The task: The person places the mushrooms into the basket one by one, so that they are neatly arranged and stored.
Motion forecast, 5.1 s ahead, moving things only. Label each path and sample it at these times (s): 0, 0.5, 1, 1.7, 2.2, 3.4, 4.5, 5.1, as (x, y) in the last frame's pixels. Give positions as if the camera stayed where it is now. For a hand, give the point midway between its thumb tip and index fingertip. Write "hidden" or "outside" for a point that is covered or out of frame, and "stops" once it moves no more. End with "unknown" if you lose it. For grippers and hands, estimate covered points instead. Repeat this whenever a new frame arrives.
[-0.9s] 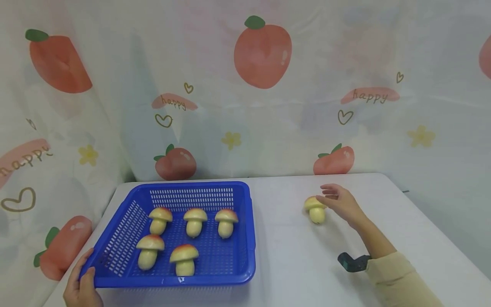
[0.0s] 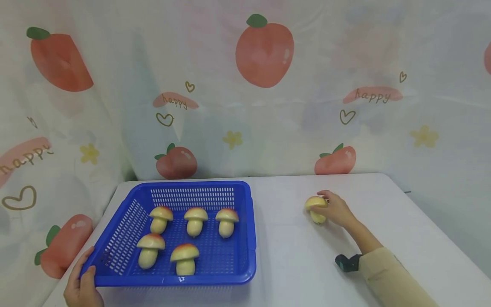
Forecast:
yellow toy mushroom with reddish cap: (317, 209) (316, 209) (316, 209) (316, 210) (308, 210) (282, 217) (244, 228) (229, 234)
right hand: (322, 201) (318, 201) (317, 203) (317, 203) (307, 201) (279, 210) (243, 219) (228, 225)

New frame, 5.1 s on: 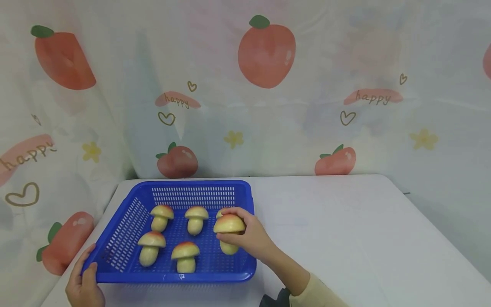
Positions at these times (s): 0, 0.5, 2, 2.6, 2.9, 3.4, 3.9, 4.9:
yellow toy mushroom with reddish cap: (229, 233) (222, 236) (219, 248) (220, 250) (220, 251) (222, 254) (221, 256) (224, 257)
right hand: (228, 223) (223, 231) (220, 243) (221, 244) (222, 246) (224, 249) (224, 248) (223, 229)

